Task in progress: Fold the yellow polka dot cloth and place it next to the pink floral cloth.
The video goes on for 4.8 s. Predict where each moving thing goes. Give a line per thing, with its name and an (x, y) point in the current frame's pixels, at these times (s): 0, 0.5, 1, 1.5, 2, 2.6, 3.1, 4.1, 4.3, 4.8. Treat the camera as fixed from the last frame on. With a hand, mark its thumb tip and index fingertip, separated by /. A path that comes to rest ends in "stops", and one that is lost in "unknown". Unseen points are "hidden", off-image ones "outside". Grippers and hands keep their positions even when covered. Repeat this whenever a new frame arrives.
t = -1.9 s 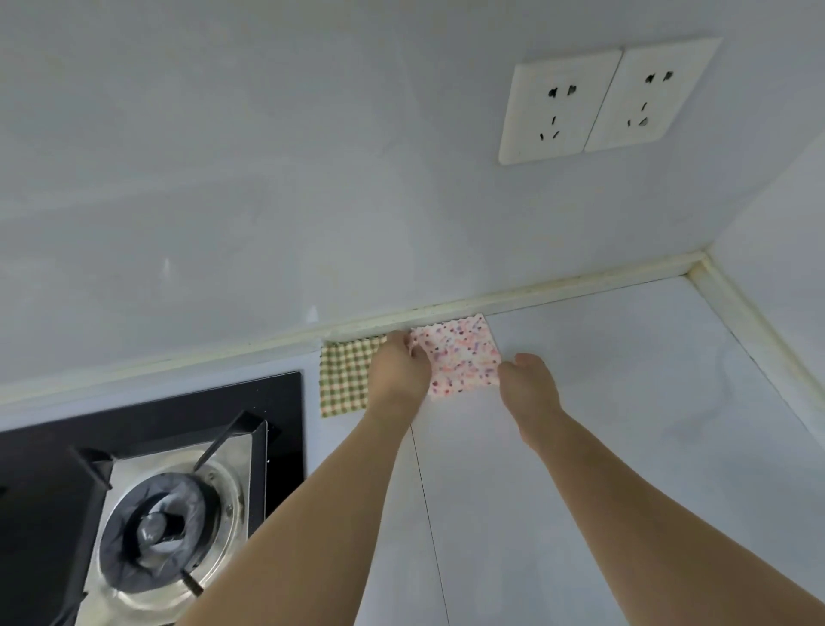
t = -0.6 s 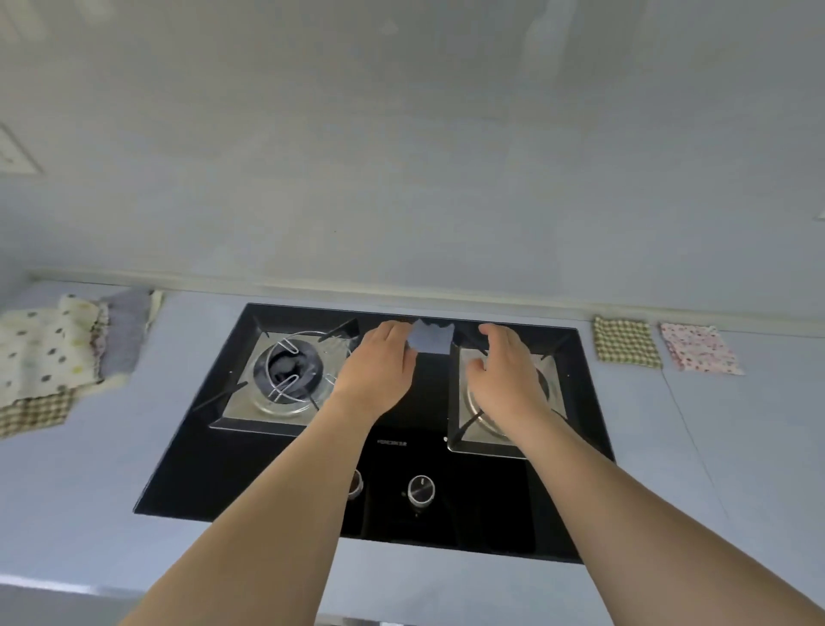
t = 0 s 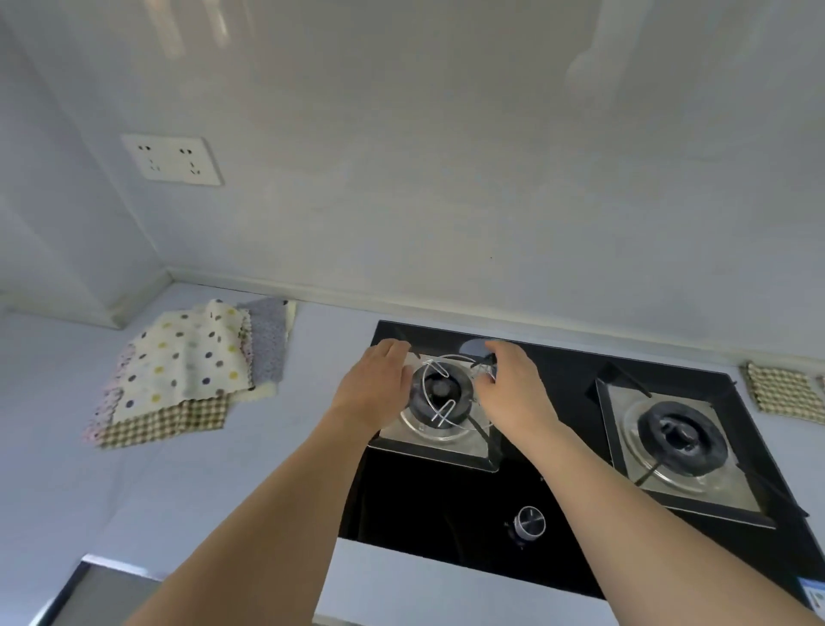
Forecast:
yellow polka dot cloth: (184, 358) (184, 358) (184, 358) (192, 350) (187, 349) (187, 378) (208, 473) (237, 496) (235, 497) (248, 483)
left hand: (407, 359)/(407, 342) (236, 340)/(245, 324) (176, 382)/(188, 381) (183, 392)/(191, 384) (181, 384)/(186, 392) (96, 396)/(117, 394) (21, 440)/(63, 441) (130, 531)/(158, 519) (141, 551)/(171, 534) (147, 487)/(163, 493)
right hand: (484, 369)/(484, 337) (309, 344)/(313, 317) (221, 380)/(221, 360) (228, 392)/(225, 376) (223, 381)/(218, 383) (166, 385)/(161, 388) (214, 436)/(192, 441) (266, 534)/(261, 528) (273, 555)/(261, 550) (266, 528)/(264, 527)

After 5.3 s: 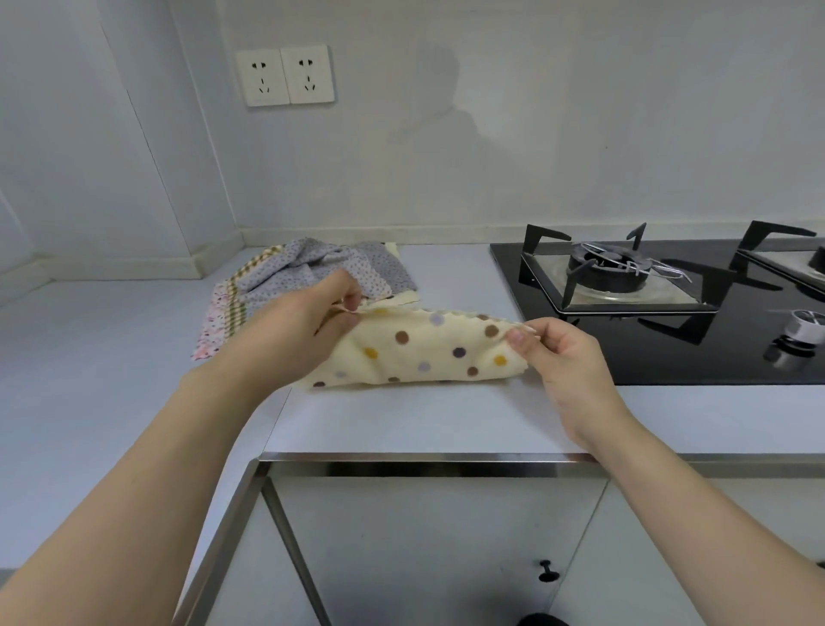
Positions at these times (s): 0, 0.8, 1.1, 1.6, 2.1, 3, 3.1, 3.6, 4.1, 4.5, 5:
yellow polka dot cloth: (419, 348) (415, 356) (414, 354) (429, 337) (434, 349) (416, 371) stops
left hand: (354, 312)/(349, 311) (337, 312)/(332, 323) (333, 315)/(322, 324) (336, 319)/(321, 315) (357, 325)/(344, 334) (343, 359)/(327, 364) (345, 359)/(330, 364) (327, 339)/(321, 353) (335, 359)/(337, 359) (333, 358)/(336, 357) (321, 346)/(328, 347)
right hand: (511, 332)/(507, 338) (512, 329)/(531, 361) (518, 326)/(523, 351) (528, 254)/(530, 269) (540, 241)/(541, 251) (486, 304)/(496, 314) stops

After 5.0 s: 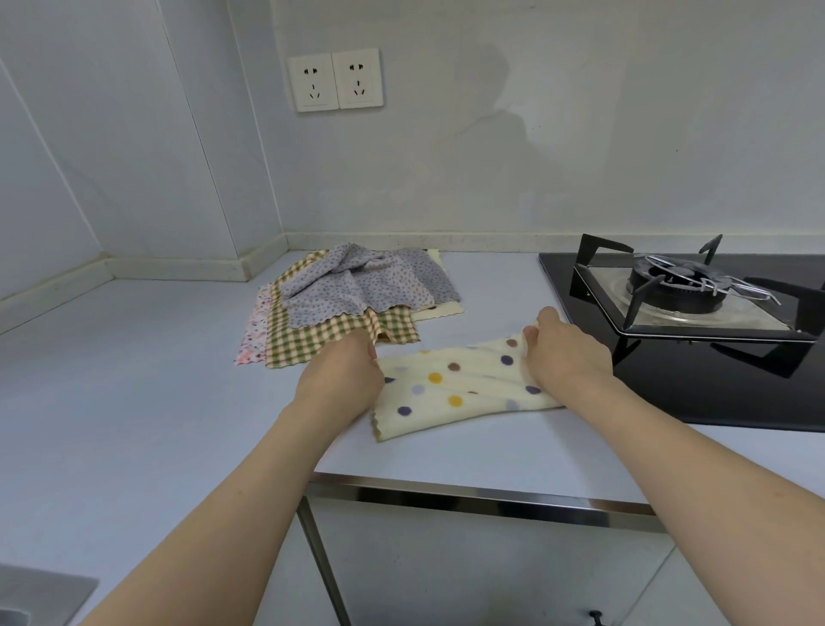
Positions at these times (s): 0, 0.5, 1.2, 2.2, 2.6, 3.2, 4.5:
yellow polka dot cloth: (460, 385) (468, 379) (459, 388) (456, 384) (461, 381) (424, 414) (459, 371)
left hand: (361, 359)/(368, 359) (489, 379)/(496, 358) (400, 345)/(387, 346) (420, 376)/(422, 344) (338, 398)/(387, 379) (365, 481)/(354, 466) (493, 384)/(454, 356)
right hand: (538, 323)/(545, 330) (536, 319)/(545, 330) (537, 323)/(550, 326) (483, 354)/(478, 324) (381, 497)/(411, 456) (419, 478)/(428, 471) (503, 335)/(494, 345)

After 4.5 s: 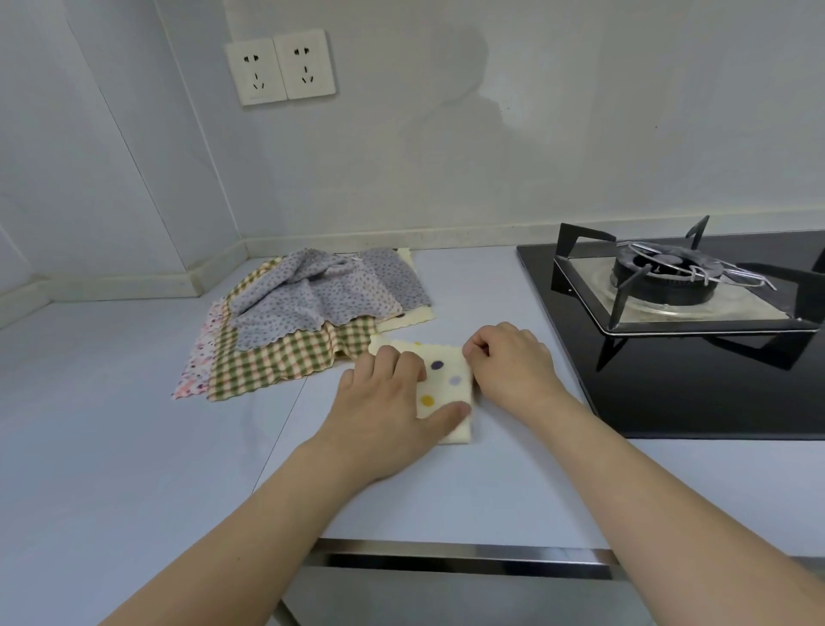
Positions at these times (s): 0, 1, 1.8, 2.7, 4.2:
yellow polka dot cloth: (428, 390) (411, 385) (415, 353) (512, 83) outside
left hand: (463, 408)/(421, 373) (439, 386)/(402, 346) (380, 304)/(387, 323) (456, 148)/(457, 168) outside
right hand: (477, 343)/(468, 355) (455, 338)/(461, 344) (467, 304)/(457, 332) (536, 159)/(521, 193) outside

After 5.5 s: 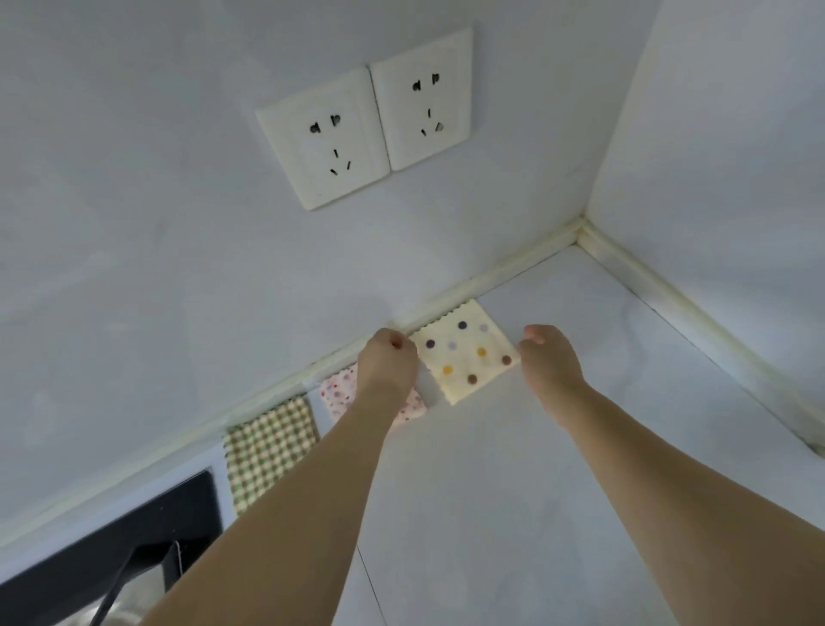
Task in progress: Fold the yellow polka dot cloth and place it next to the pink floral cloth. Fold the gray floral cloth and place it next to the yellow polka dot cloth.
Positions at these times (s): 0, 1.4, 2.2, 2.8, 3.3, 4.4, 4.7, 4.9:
yellow polka dot cloth: (464, 351) outside hidden hidden hidden hidden hidden hidden
left hand: (399, 343)/(408, 344) outside outside outside outside outside unknown
right hand: (530, 346)/(527, 326) outside outside outside outside outside unknown

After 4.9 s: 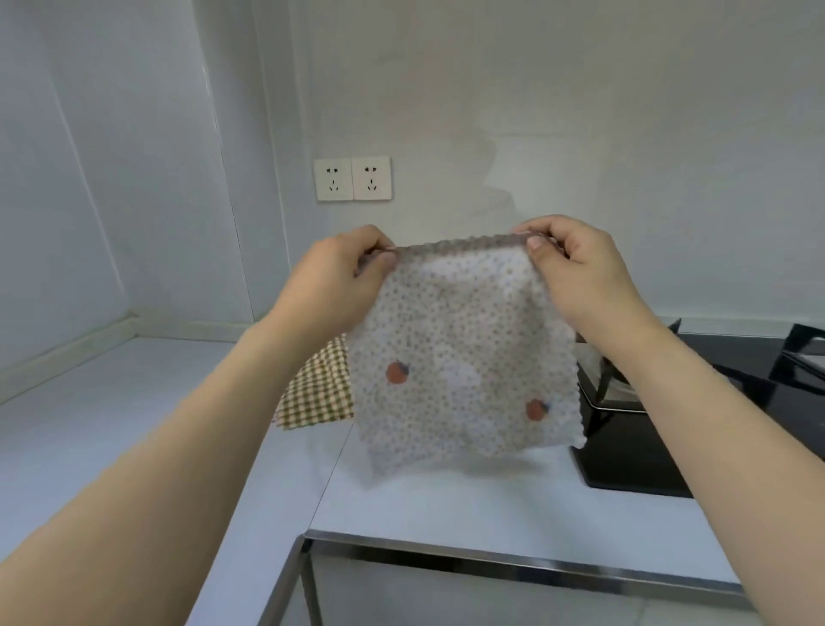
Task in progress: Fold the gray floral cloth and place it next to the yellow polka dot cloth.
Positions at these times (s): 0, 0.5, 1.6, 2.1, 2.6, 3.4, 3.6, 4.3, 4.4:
gray floral cloth: (464, 355) (460, 416) (464, 446) (467, 436) (474, 432) (479, 424) stops
left hand: (392, 251)/(394, 260) (397, 325)/(405, 329) (397, 463)/(408, 463) (390, 444)/(402, 446) (397, 437)/(410, 432) (396, 406)/(396, 414) (381, 387)/(379, 393) (378, 369)/(390, 381) (393, 376)/(401, 391)
right hand: (531, 233)/(510, 232) (527, 329)/(506, 331) (501, 490)/(503, 456) (527, 453)/(528, 452) (548, 421)/(544, 426) (555, 410)/(566, 409) (548, 389)/(564, 393) (559, 351)/(554, 362) (562, 349)/(553, 361)

